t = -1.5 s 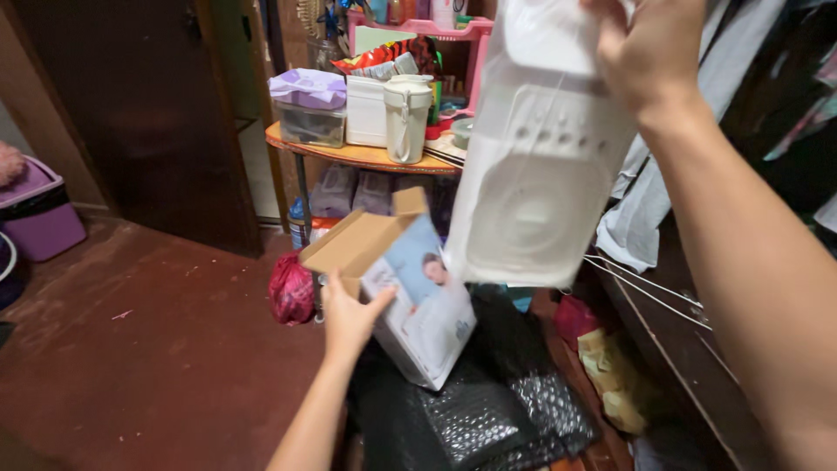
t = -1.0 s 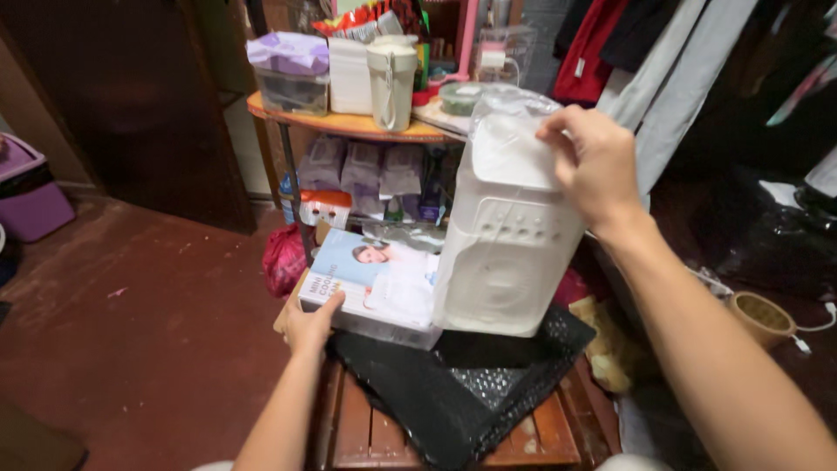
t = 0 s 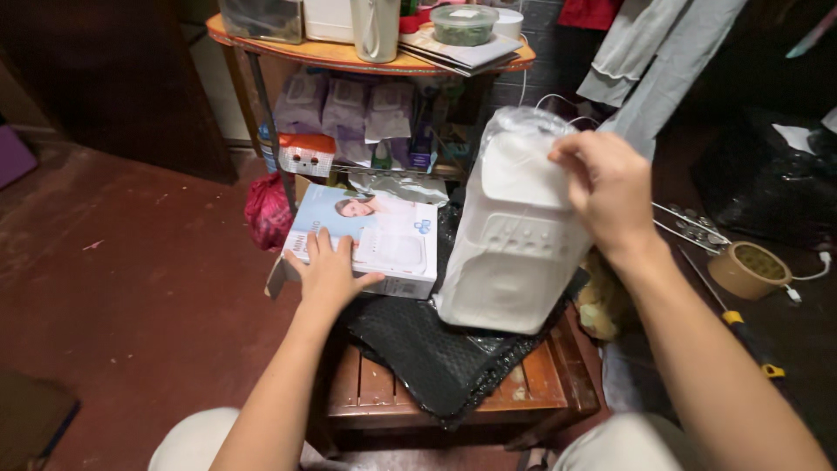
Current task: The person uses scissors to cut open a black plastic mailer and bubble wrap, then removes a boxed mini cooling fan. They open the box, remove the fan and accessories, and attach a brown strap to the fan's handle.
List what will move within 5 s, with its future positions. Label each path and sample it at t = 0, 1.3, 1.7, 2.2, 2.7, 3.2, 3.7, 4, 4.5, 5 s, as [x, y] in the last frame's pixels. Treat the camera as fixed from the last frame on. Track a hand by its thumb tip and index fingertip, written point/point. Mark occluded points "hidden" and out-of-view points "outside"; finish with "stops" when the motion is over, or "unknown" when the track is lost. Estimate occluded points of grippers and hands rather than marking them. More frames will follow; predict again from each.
white mini cooling fan: [517, 233] [524, 266] [522, 268] [523, 269] [520, 275] [525, 272] [523, 283] [520, 289] stops
white oblong lid: [526, 170] [538, 234] [549, 224] [541, 224] [561, 187] [570, 167] [581, 180] [602, 186] [594, 213] [596, 228]
clear plastic bag: [517, 220] [525, 251] [521, 252] [516, 265] [519, 269] [525, 268] [530, 284] [530, 292] stops
left hand: [384, 280]/[349, 242] [502, 277]/[472, 181] [518, 272]/[533, 182] [483, 272]/[454, 241] [476, 255]/[445, 273] [508, 283]/[474, 201] [548, 290]/[576, 217] [551, 290]/[586, 225] [565, 290]/[574, 230] [573, 291]/[583, 235]
right hand: [568, 158]/[561, 152] [564, 209]/[567, 200] [571, 242]/[564, 211] [566, 257]/[560, 210] [622, 198]/[591, 191] [633, 194]/[592, 184] [624, 208]/[595, 197] [616, 221]/[603, 204] [584, 244]/[593, 243] [599, 243]/[601, 250]

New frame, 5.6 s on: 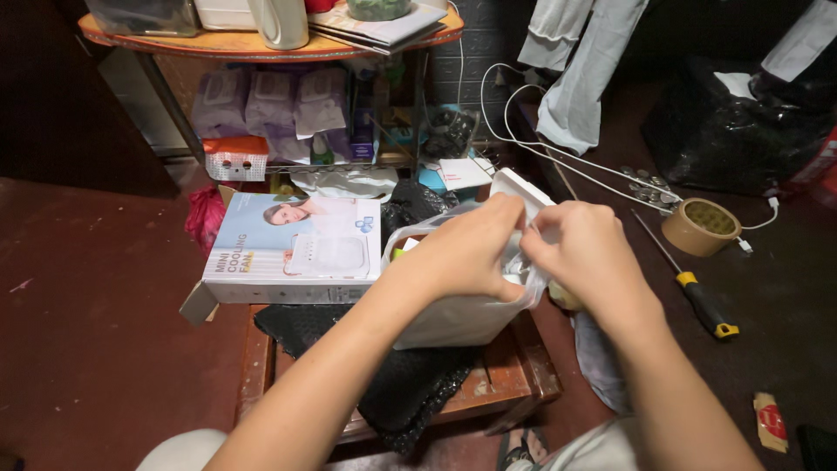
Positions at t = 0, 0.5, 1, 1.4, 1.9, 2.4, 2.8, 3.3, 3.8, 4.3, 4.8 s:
white mini cooling fan: [460, 301] [473, 295] [483, 337] [471, 300] [450, 285] [453, 281] [453, 284] [458, 287] [438, 278] [445, 284] [449, 286]
white oblong lid: [523, 192] [526, 216] [530, 247] [518, 224] [508, 203] [511, 197] [516, 198] [519, 206] [523, 205] [526, 212] [521, 221]
clear plastic bag: [473, 298] [508, 294] [513, 334] [484, 309] [459, 293] [459, 293] [460, 296] [470, 297] [439, 298] [432, 303] [432, 308]
brown strap: hidden hidden hidden [448, 256] [435, 228] stops
white and green paper leaflet: [404, 249] [398, 277] [421, 280] [438, 282] [421, 246] [421, 244] [421, 249] stops
left hand: [521, 297]/[518, 227] [513, 321]/[507, 260] [496, 372]/[494, 301] [446, 327]/[415, 240] [414, 284]/[381, 233] [383, 269]/[384, 275] [388, 279]/[384, 290] [416, 287]/[401, 271] [510, 274]/[499, 263] [522, 312]/[524, 294] [516, 324]/[514, 314]
right hand: [528, 237]/[535, 228] [548, 250]/[555, 252] [560, 296]/[558, 291] [542, 261]/[543, 267] [533, 227]/[533, 234] [535, 222]/[535, 230] [536, 224]/[538, 228] [539, 231]/[543, 240] [533, 238]/[538, 249] [540, 254]/[540, 260] [533, 274]/[538, 262]

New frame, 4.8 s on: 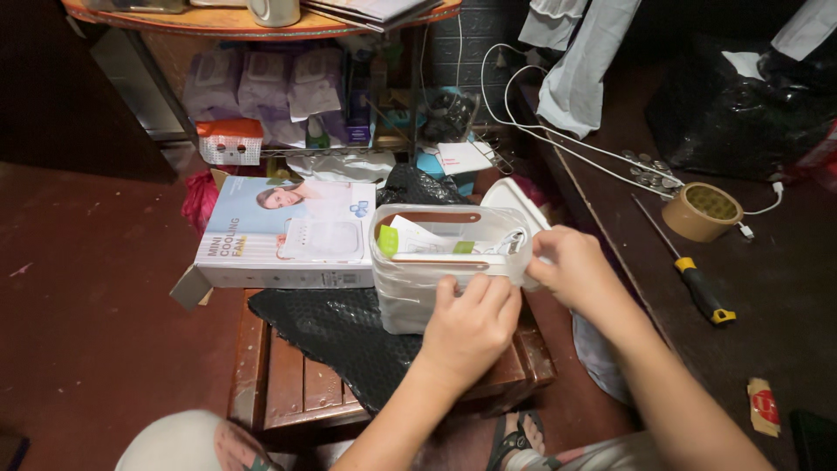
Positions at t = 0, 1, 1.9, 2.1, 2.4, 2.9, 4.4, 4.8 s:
white oblong lid: [515, 205] [492, 180] [491, 173] [488, 178] [488, 177] [490, 181] [535, 262] [563, 247]
clear plastic bag: [425, 293] [454, 286] [450, 297] [452, 297] [450, 297] [454, 309] [444, 313] [441, 321]
brown strap: [432, 217] [439, 212] [435, 221] [437, 214] [429, 200] [437, 212] [434, 195] [429, 203]
white and green paper leaflet: [421, 239] [431, 235] [423, 240] [424, 236] [421, 223] [425, 236] [426, 215] [422, 222]
left hand: [508, 308]/[507, 297] [394, 196]/[395, 199] [374, 237]/[390, 246] [366, 239]/[389, 239] [356, 250]/[389, 239] [422, 291]/[388, 235] [412, 320]/[394, 273] [419, 316]/[378, 239]
right hand: [526, 259]/[531, 247] [522, 207]/[518, 208] [513, 210]/[506, 223] [521, 224]/[512, 221] [532, 229]/[515, 236] [541, 240]/[518, 246] [513, 299]/[521, 250] [588, 279]/[572, 253]

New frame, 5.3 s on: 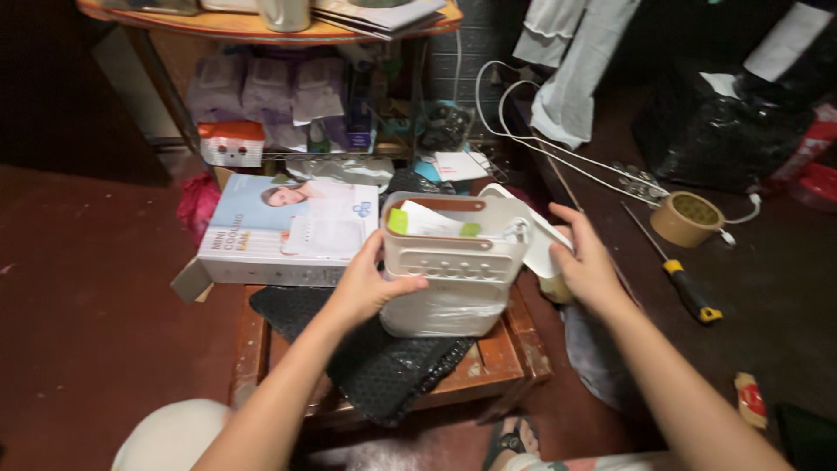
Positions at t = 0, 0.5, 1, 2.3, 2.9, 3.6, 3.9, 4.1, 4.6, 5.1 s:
white mini cooling fan: [449, 268] [425, 288] [406, 297] [400, 294] [395, 292] [400, 291] [401, 294] [405, 287] [423, 272] [472, 262]
white oblong lid: [530, 229] [450, 192] [342, 223] [359, 218] [350, 209] [323, 199] [290, 204] [279, 204] stops
clear plastic bag: [445, 311] [415, 335] [396, 341] [393, 341] [393, 341] [393, 341] [393, 341] [398, 338] [416, 328] [439, 327]
brown strap: [438, 204] [409, 225] [382, 231] [389, 227] [389, 227] [389, 227] [389, 227] [390, 215] hidden hidden
white and green paper leaflet: [429, 222] [403, 247] [373, 253] [384, 246] [384, 246] [384, 246] [384, 246] [385, 228] hidden hidden
left hand: [426, 286]/[404, 228] [398, 313]/[373, 251] [375, 323]/[351, 257] [345, 251]/[335, 223] [317, 236]/[302, 210] [314, 231]/[291, 193] [290, 215]/[267, 188] [339, 264]/[330, 231] [392, 315]/[358, 261] [407, 343]/[391, 288]
right hand: [555, 246]/[554, 209] [475, 231]/[474, 188] [396, 255]/[378, 225] [428, 292]/[419, 216] [425, 294]/[416, 218] [429, 292]/[418, 217] [430, 291]/[420, 213] [441, 271]/[437, 193] [461, 224]/[457, 212] [544, 213]/[515, 215]

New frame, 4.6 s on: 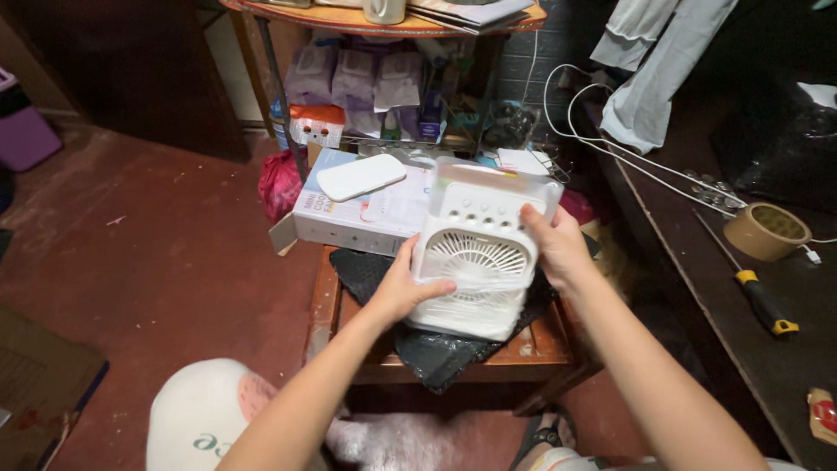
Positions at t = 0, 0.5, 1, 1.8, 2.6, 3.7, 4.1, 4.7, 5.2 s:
white mini cooling fan: [484, 251] [532, 246] [596, 230] [722, 209] outside outside outside [796, 207] [556, 233]
clear plastic bag: [471, 304] [493, 305] [487, 312] [475, 343] [641, 238] [829, 256] [823, 253] [814, 267] [807, 279]
left hand: [451, 288]/[422, 236] [463, 314]/[450, 264] [431, 286]/[434, 295] [473, 350]/[470, 288] [603, 217]/[606, 212] [814, 310]/[832, 273] [795, 322]/[813, 258] [615, 302]/[629, 207] [474, 289]/[472, 236]
right hand: [527, 208]/[521, 199] [612, 204]/[579, 207] [693, 202]/[654, 197] outside/[799, 201] outside outside outside outside [633, 208]/[619, 190]

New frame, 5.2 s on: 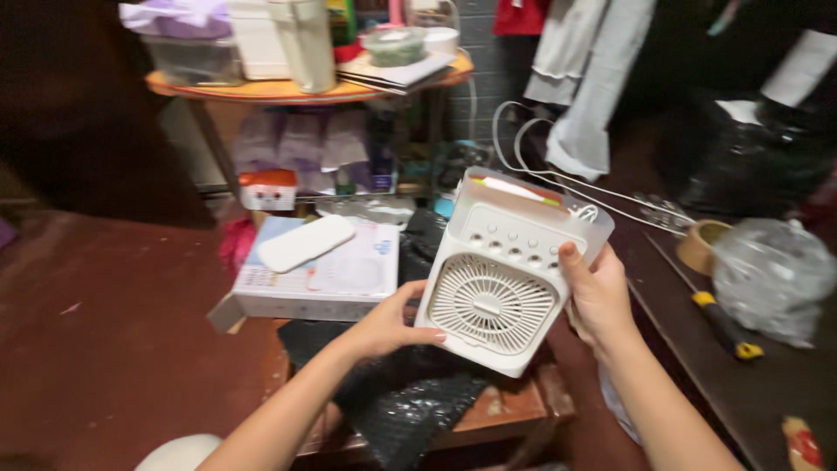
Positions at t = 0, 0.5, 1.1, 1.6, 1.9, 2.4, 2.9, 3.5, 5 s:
white mini cooling fan: [510, 275] [453, 293] [452, 301] [453, 300] [453, 304] [448, 306] [444, 310] [446, 311] [439, 301]
brown strap: [517, 191] [435, 222] [437, 236] [436, 234] [435, 241] [436, 247] [433, 288] [452, 274] [573, 236]
white and green paper leaflet: [514, 190] [427, 232] [429, 246] [430, 246] [430, 252] [427, 263] [427, 276] [456, 265] [587, 236]
left hand: [439, 338]/[435, 283] [421, 332]/[414, 275] [426, 321]/[416, 278] [426, 311]/[411, 270] [431, 324]/[411, 278] [432, 324]/[403, 245] [434, 327]/[414, 250] [437, 325]/[418, 238] [578, 258]/[539, 203]
right hand: [571, 247]/[562, 228] [498, 274]/[494, 233] [489, 283]/[494, 246] [489, 283]/[493, 247] [490, 292]/[495, 253] [503, 281]/[507, 226] [481, 282]/[482, 274] [507, 251]/[499, 251] [638, 285]/[631, 274]

